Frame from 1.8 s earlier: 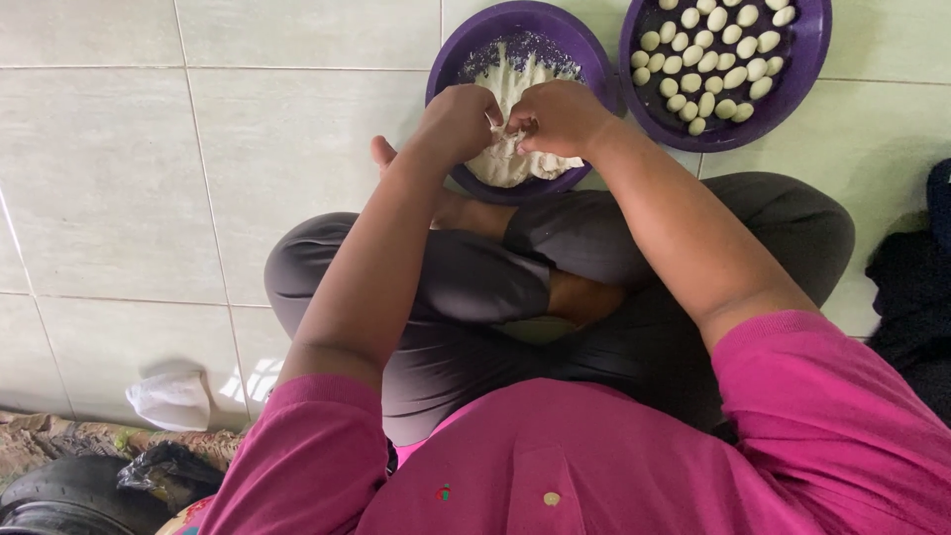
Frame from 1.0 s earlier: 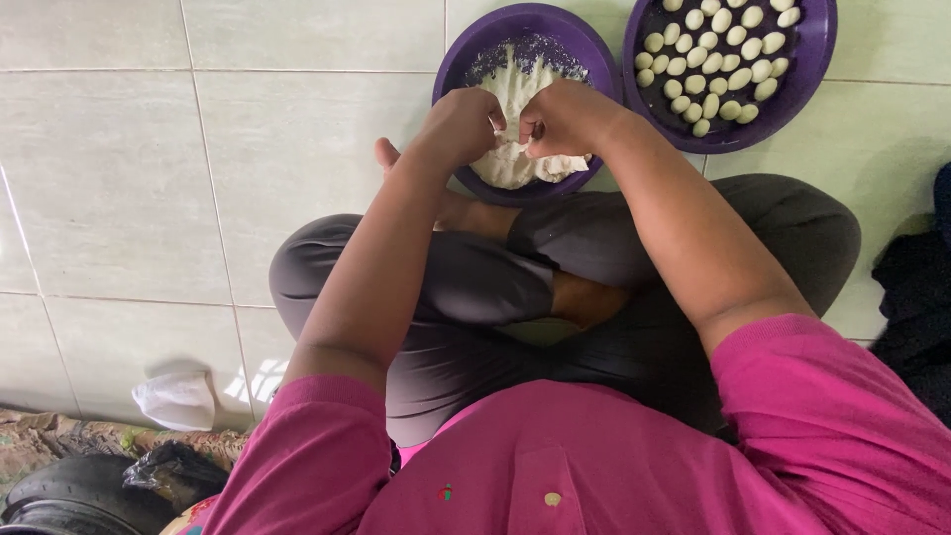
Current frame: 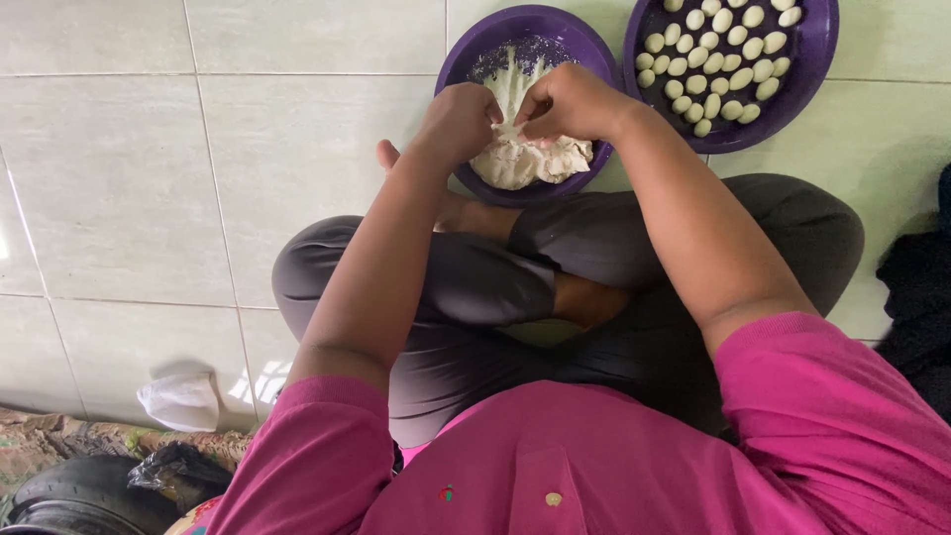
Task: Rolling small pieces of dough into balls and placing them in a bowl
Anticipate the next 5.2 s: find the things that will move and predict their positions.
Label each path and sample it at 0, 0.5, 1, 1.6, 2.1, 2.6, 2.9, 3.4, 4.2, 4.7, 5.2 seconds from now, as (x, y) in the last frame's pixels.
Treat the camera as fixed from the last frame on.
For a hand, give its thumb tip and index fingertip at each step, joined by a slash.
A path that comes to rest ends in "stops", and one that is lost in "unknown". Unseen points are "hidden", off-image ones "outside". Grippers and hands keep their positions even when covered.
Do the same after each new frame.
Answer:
small piece of white dough: (505, 132) (513, 61) (515, 46) (514, 47) (519, 53) (521, 53) (525, 53) (521, 53) (516, 43) (503, 70) (492, 76)
left hand: (479, 132)/(492, 126) (498, 83)/(499, 63) (516, 64)/(516, 44) (503, 56)/(499, 25) (508, 60)/(522, 27) (504, 57)/(514, 24) (508, 60)/(503, 41) (507, 58)/(507, 27) (501, 51)/(497, 3) (426, 5)/outside outside
right hand: (524, 138)/(525, 131) (531, 64)/(516, 48) (519, 59)/(525, 46) (508, 63)/(514, 26) (510, 56)/(528, 44) (506, 83)/(539, 7) (508, 66)/(520, 39) (506, 73)/(514, 32) (520, 51)/(528, 32) (494, 87)/(504, 54) (509, 76)/(527, 73)

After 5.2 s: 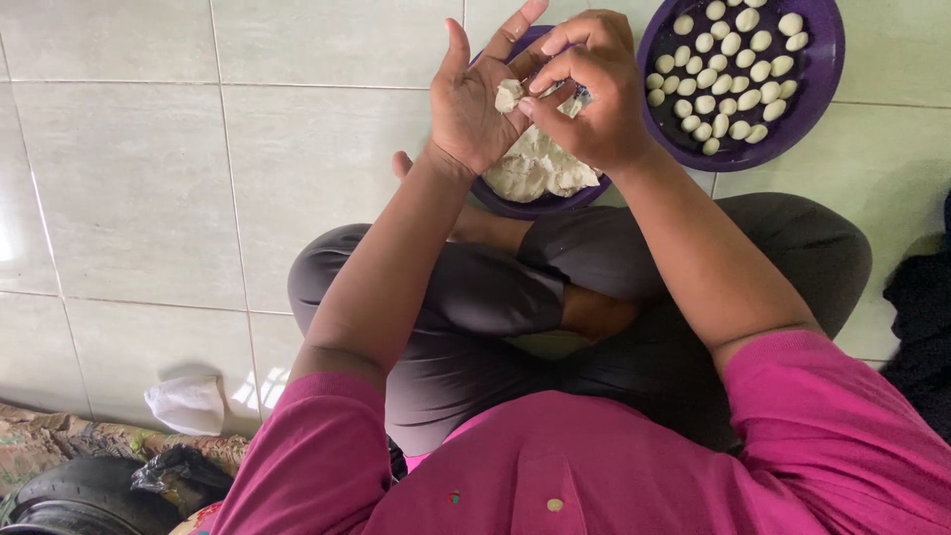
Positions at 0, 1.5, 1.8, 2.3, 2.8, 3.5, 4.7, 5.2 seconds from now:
left hand: (444, 25)/(539, 6) (512, 83)/(580, 63) (517, 72)/(573, 26) (545, 150)/(553, 39) (509, 187)/(508, 61) (514, 154)/(581, 114) (547, 125)/(600, 70) (543, 116)/(578, 46)
right hand: (524, 97)/(541, 95) (539, 146)/(559, 15) (511, 186)/(506, 68) (517, 173)/(515, 46) (477, 247)/(455, 151) (531, 251)/(523, 146) (574, 158)/(588, 35) (578, 146)/(587, 35)

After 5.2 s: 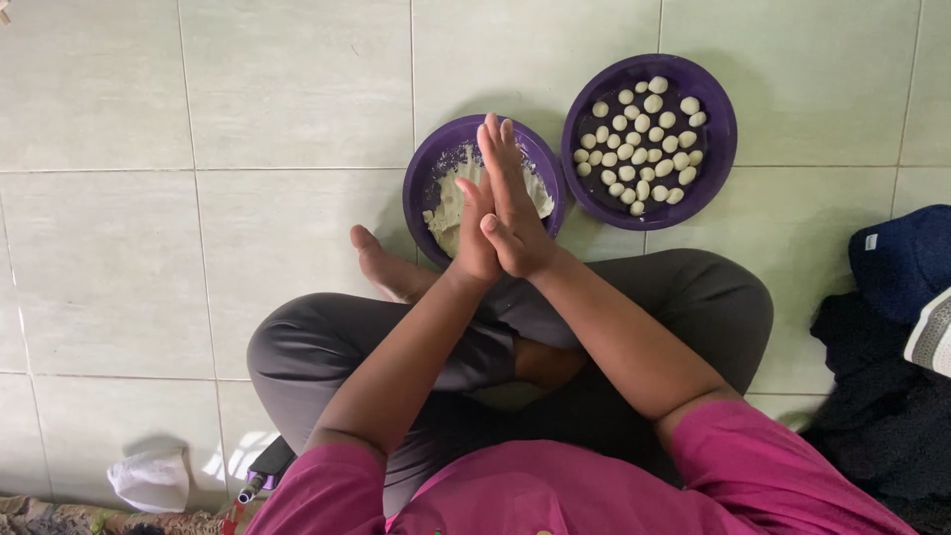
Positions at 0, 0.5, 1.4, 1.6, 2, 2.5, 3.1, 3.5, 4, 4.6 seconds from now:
small piece of white dough: hidden hidden hidden hidden (518, 221) (524, 220) (532, 219) (488, 221) (521, 221) (492, 216)
left hand: (467, 188)/(494, 130) (463, 195)/(499, 147) (484, 205)/(506, 154) (453, 179)/(484, 140) (460, 176)/(488, 136) (548, 273)/(555, 154) (514, 236)/(526, 133) (500, 228)/(513, 120) (487, 211)/(489, 136) (438, 166)/(462, 130)
right hand: (499, 212)/(499, 122) (518, 200)/(519, 102) (552, 165)/(532, 87) (496, 234)/(478, 137) (547, 169)/(518, 109) (574, 137)/(531, 97) (570, 136)/(535, 104) (525, 179)/(503, 127) (562, 150)/(534, 98) (523, 168)/(509, 112)

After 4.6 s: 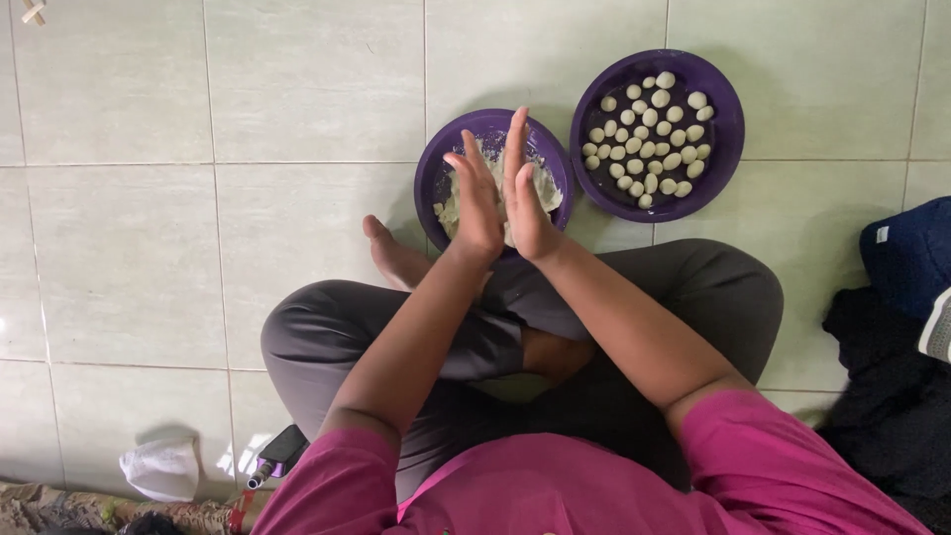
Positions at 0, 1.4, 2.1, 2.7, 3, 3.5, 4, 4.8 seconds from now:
small piece of white dough: (501, 211) (531, 207) hidden hidden hidden hidden hidden hidden
left hand: (447, 162)/(471, 130) (496, 174)/(514, 153) (482, 177)/(531, 151) (492, 172)/(543, 148) (456, 185)/(474, 137) (473, 226)/(476, 147) (478, 226)/(475, 149) (464, 171)/(526, 136)
right hand: (531, 162)/(517, 110) (577, 132)/(550, 78) (536, 170)/(525, 102) (519, 183)/(532, 100) (478, 228)/(480, 139) (499, 208)/(494, 122) (465, 262)/(441, 164) (484, 256)/(478, 164)

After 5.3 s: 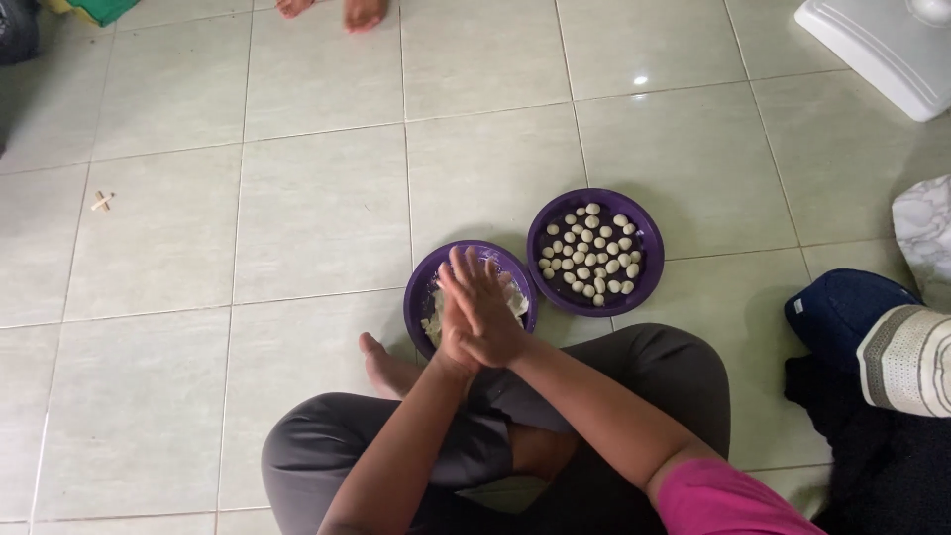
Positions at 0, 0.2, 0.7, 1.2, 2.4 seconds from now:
left hand: (445, 327)/(463, 279) (437, 291)/(487, 268) (437, 338)/(451, 284) (433, 301)/(494, 263) (517, 258)/(537, 260)
right hand: (456, 311)/(457, 245) (469, 303)/(473, 237) (459, 327)/(457, 258) (485, 348)/(472, 264) (563, 236)/(559, 248)

